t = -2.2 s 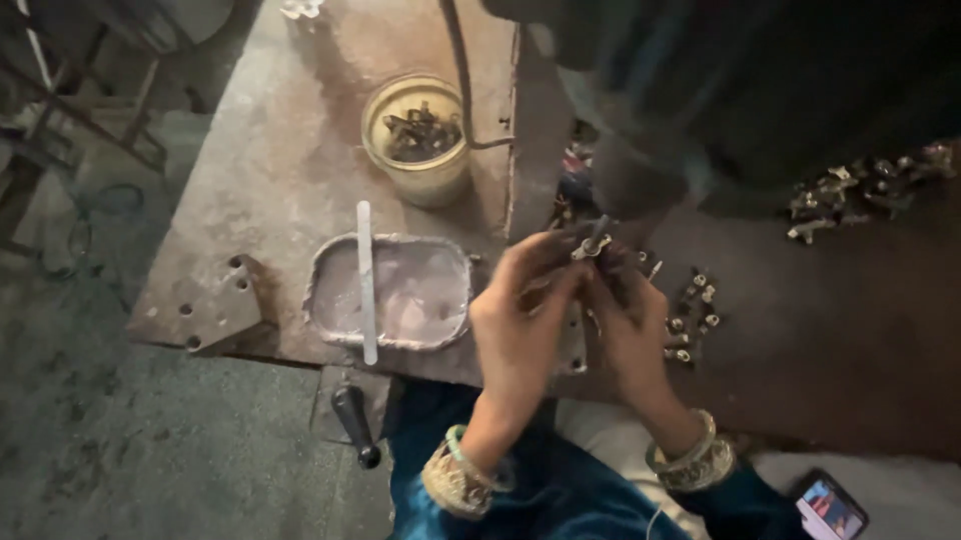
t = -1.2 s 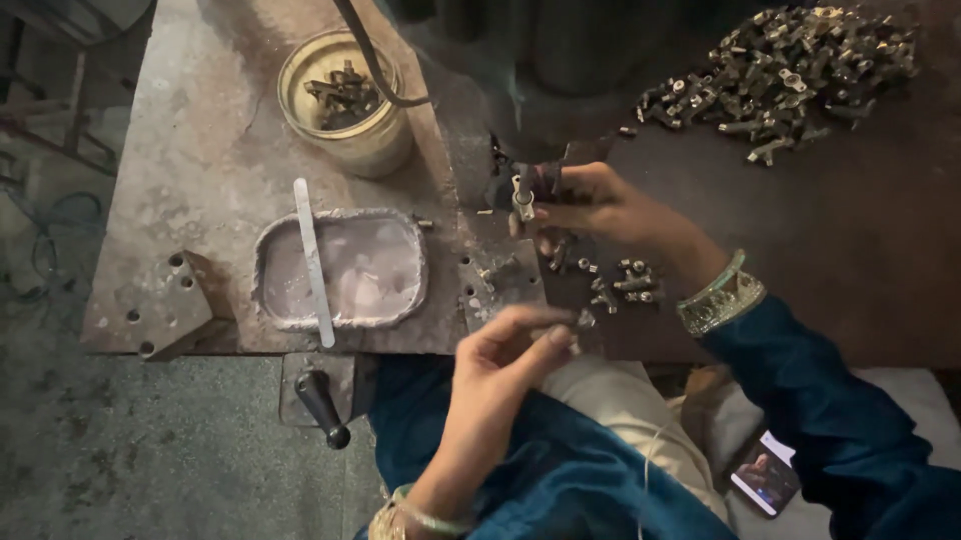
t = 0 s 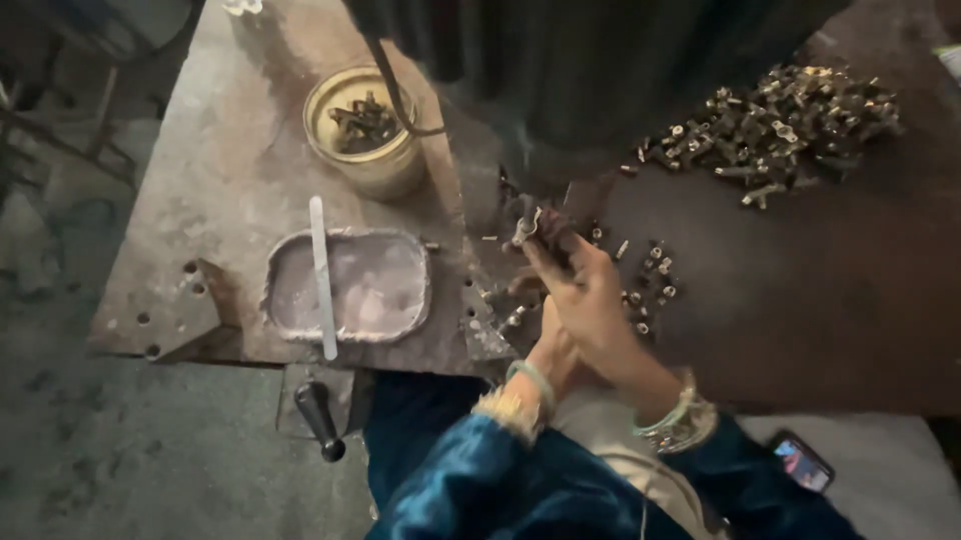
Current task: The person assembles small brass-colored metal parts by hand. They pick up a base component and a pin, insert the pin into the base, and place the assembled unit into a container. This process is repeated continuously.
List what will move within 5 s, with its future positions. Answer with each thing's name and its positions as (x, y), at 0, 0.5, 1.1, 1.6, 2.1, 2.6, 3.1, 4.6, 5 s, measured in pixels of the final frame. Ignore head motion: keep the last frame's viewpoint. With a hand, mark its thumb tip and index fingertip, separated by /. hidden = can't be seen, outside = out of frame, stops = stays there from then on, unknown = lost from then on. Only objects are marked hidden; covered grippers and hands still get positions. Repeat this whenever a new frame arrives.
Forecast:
brass valve body: (526, 228) (554, 227) (540, 228) (541, 227) (532, 224) (538, 224) (538, 215) hidden hidden
brass valve body: (502, 294) (502, 294) (502, 294) (502, 294) (498, 284) (483, 313) (521, 236) (538, 228) (522, 238)
small brass pin: hidden hidden (409, 300) (492, 337) hidden hidden hidden hidden hidden
left hand: (612, 298)/(601, 262) (516, 341)/(526, 312) (405, 298)/(406, 286) (488, 360)/(481, 341) (496, 303)/(486, 276) (479, 320)/(465, 296) (469, 266)/(451, 216) (498, 283)/(504, 248) (575, 255)/(578, 272)
right hand: (517, 256)/(517, 241) (552, 243)/(544, 224) (541, 249)/(535, 234) (546, 239)/(539, 228) (536, 237)/(525, 221) (541, 241)/(533, 231) (551, 260)/(541, 236) (541, 242)/(538, 227) (546, 243)/(530, 228)

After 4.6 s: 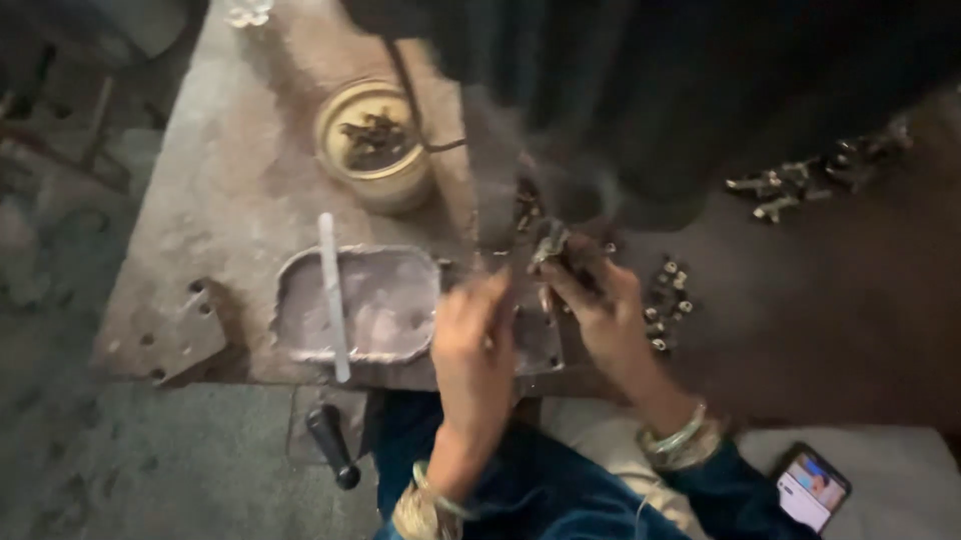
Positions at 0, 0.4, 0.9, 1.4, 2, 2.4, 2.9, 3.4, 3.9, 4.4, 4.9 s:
small brass pin: hidden hidden hidden hidden hidden hidden (423, 319) (511, 359) (514, 351) (516, 343) hidden
left hand: (513, 309)/(519, 273) (583, 272)/(585, 290) (578, 388)/(583, 378) (531, 386)/(561, 342) (587, 358)/(590, 337) (410, 327)/(416, 311) (416, 331)/(415, 316) (510, 387)/(501, 374) (521, 360)/(505, 346) (521, 373)/(516, 356) (495, 337)/(493, 297)
right hand: (555, 265)/(551, 248) (557, 264)/(540, 248) (554, 264)/(535, 258) (556, 271)/(532, 258) (553, 262)/(536, 242) (559, 260)/(549, 240) (555, 261)/(545, 250) (553, 260)/(542, 251) stops

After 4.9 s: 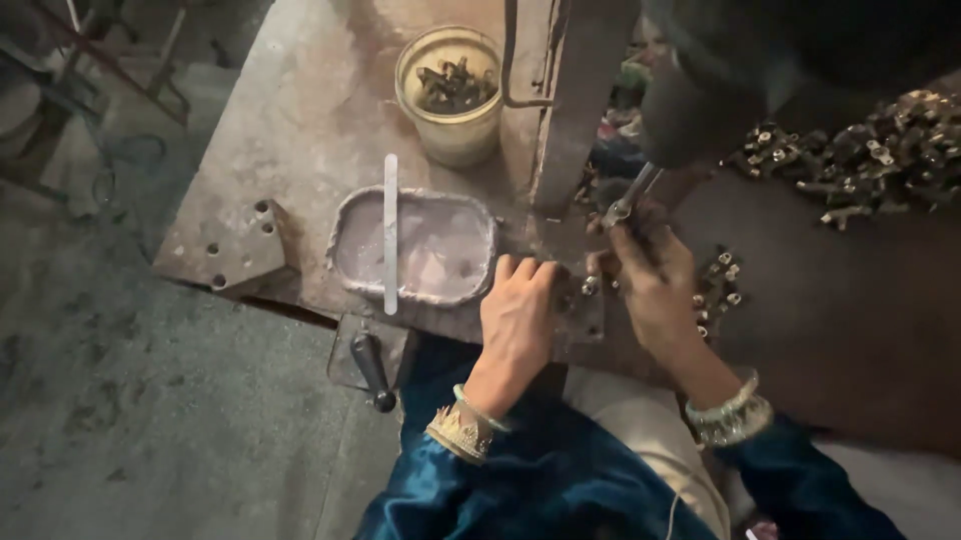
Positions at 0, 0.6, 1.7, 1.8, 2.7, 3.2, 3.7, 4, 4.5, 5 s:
brass valve body: (617, 213) (608, 222) (582, 285) (586, 262) hidden hidden hidden hidden hidden hidden
brass valve body: (557, 279) (568, 249) hidden hidden (603, 209) (595, 214) (588, 214) (579, 225) (606, 214) (605, 224)
left hand: (546, 301)/(552, 261) (554, 268)/(534, 219) (566, 302)/(556, 272) (584, 286)/(575, 255) (657, 336)/(662, 317) (581, 315)/(595, 277) (702, 188)/(699, 179) (670, 312)/(666, 307) (434, 277)/(438, 266) (454, 281)/(457, 270)
right hand: (618, 229)/(609, 214) (613, 241)/(604, 225) (599, 308)/(598, 280) (601, 285)/(596, 257) (618, 234)/(600, 222) (609, 239)/(600, 215) (592, 237)/(593, 221) (592, 242)/(584, 216) (606, 230)/(601, 211) (609, 236)/(609, 216)

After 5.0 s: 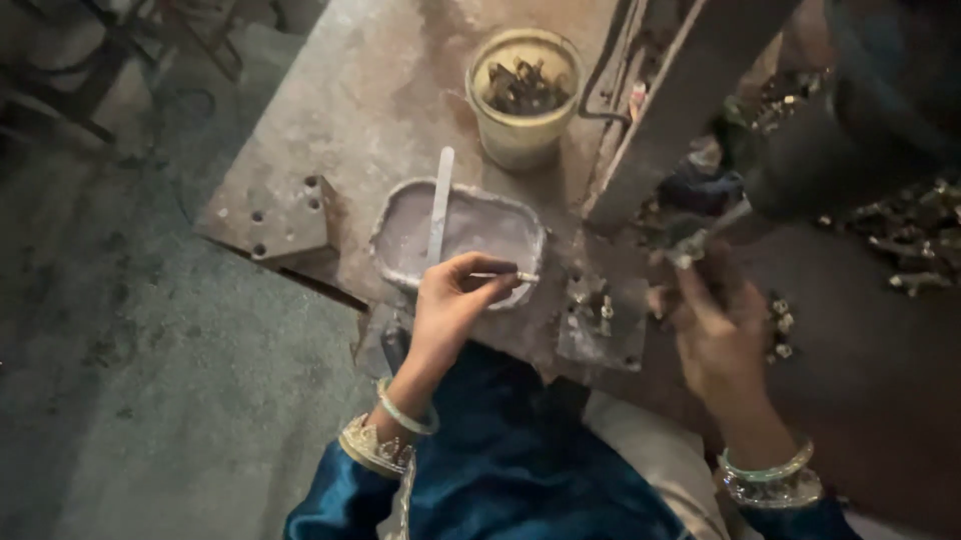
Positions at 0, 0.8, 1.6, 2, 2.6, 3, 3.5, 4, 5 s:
brass valve body: (686, 251) (692, 238) (673, 236) (698, 227) (708, 237) (690, 246) (682, 240) (680, 251) (614, 264)
brass valve body: (586, 299) (592, 288) (582, 300) (582, 300) (582, 300) (582, 300) (585, 311) (589, 322) hidden
left hand: (512, 285)/(516, 273) (605, 336)/(611, 293) (162, 245)/(153, 230) (79, 262)/(76, 233) (197, 326)/(198, 307) (314, 389)/(316, 391) (588, 308)/(594, 286) (585, 324)/(577, 289) (609, 264)/(618, 231)
right hand: (695, 266)/(699, 244) (689, 254)/(686, 229) (671, 264)/(660, 239) (697, 286)/(693, 252) (697, 259)/(701, 240) (686, 263)/(688, 240) (685, 261)/(681, 238) (685, 264)/(677, 245) (630, 342)/(631, 307)

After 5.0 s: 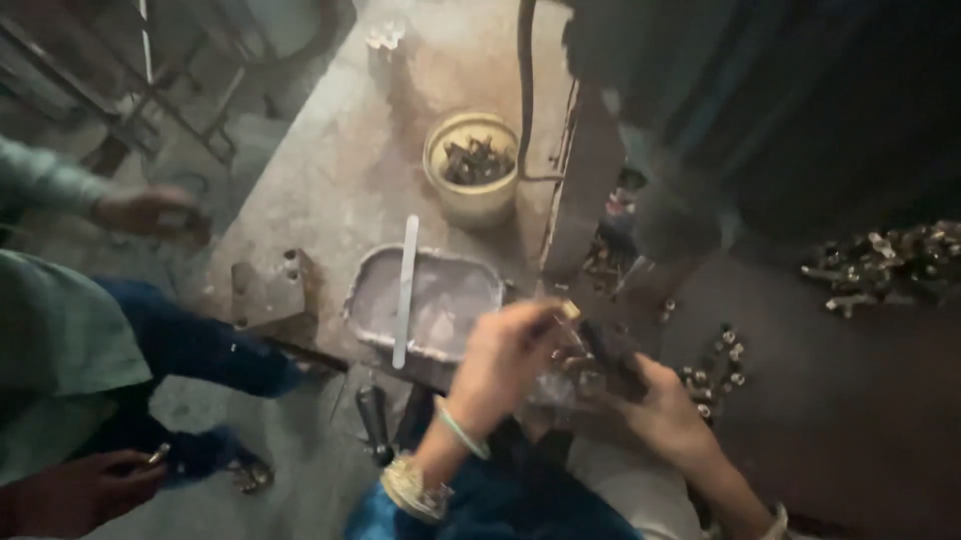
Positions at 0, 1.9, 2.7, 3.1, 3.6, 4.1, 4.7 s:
right hand: (601, 387)/(598, 353) (663, 515)/(650, 462) (359, 472)/(344, 485) (493, 488)/(448, 475) (686, 472)/(644, 451) (720, 452)/(672, 444) (769, 457)/(705, 449)

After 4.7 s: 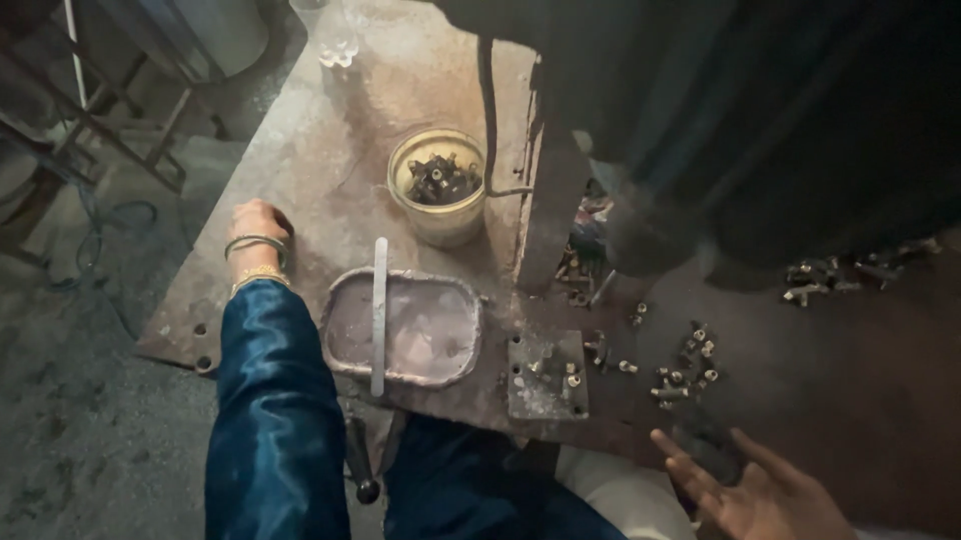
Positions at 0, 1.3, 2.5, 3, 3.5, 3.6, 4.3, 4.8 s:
handful of brass parts: hidden hidden (560, 383) (513, 490) (501, 495) (500, 491) (536, 506) hidden
small cluster of brass valves: (688, 364) (688, 364) (688, 364) (688, 364) (688, 364) (688, 364) (750, 367) (752, 352)
left hand: (281, 236)/(287, 219) (189, 383)/(177, 364) (531, 416)/(535, 369) (488, 451)/(510, 447) (491, 452)/(501, 443) (491, 453)/(501, 445) (527, 468)/(536, 458) (648, 374)/(639, 340)
right hand: (737, 440)/(677, 439) (698, 409)/(649, 403) (586, 346)/(551, 341) (596, 416)/(592, 394) (591, 367)/(606, 339) (589, 352)/(608, 323) (638, 326)/(673, 287) (696, 325)/(721, 307)

